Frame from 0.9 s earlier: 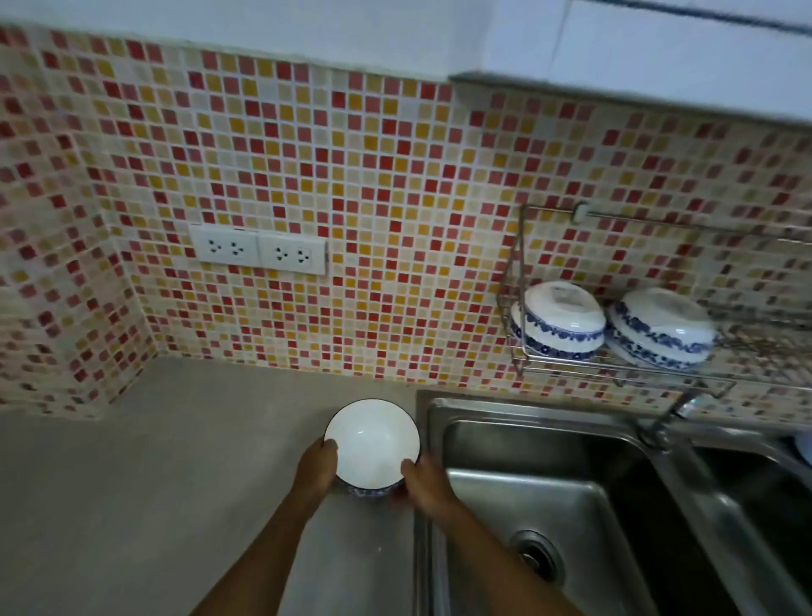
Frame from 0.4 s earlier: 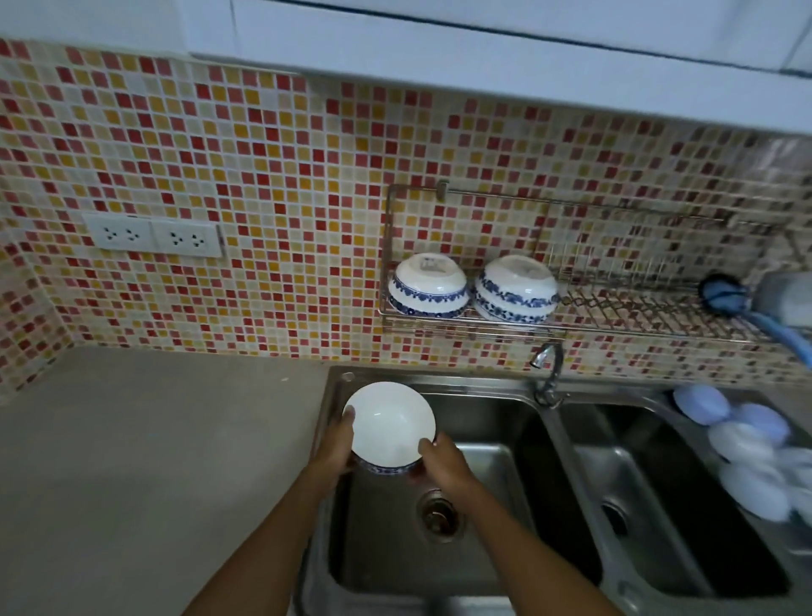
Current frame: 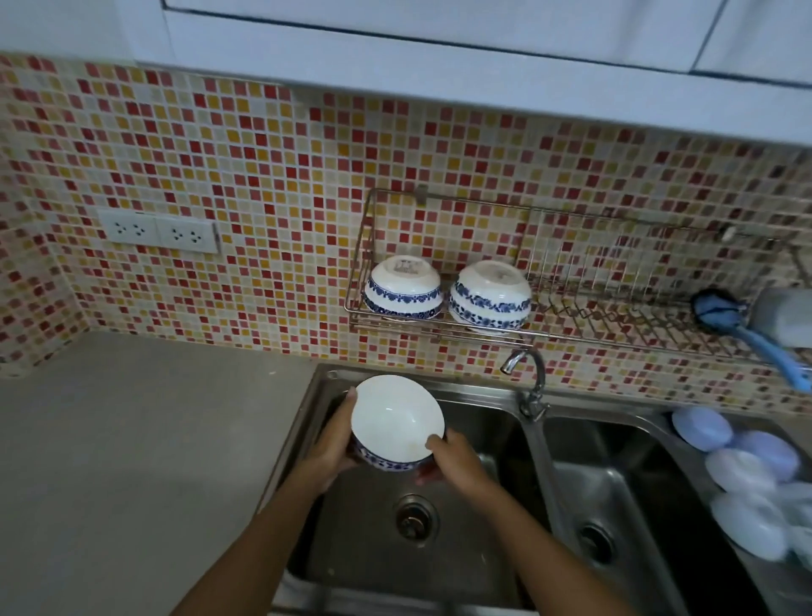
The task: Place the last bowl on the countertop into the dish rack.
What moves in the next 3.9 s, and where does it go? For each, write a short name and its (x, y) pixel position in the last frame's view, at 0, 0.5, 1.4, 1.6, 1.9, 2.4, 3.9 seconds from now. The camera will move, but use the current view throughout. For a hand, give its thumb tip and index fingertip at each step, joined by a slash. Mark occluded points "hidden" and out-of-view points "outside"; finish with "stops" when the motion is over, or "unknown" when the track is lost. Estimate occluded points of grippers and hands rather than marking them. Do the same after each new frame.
white bowl with blue floral pattern: (396, 423) (390, 350) (421, 214) (423, 235) (415, 258) (412, 272) (415, 272)
left hand: (357, 385)/(375, 393) (342, 314)/(364, 323) (437, 244)/(408, 195) (430, 271)/(408, 211) (421, 300)/(416, 239) (414, 316)/(419, 254) (410, 297)/(382, 263)
right hand: (429, 444)/(424, 436) (474, 326)/(473, 309) (455, 336)/(459, 318) (454, 337)/(459, 316) (457, 333)/(459, 316) (456, 336)/(458, 315) (501, 316)/(513, 295)

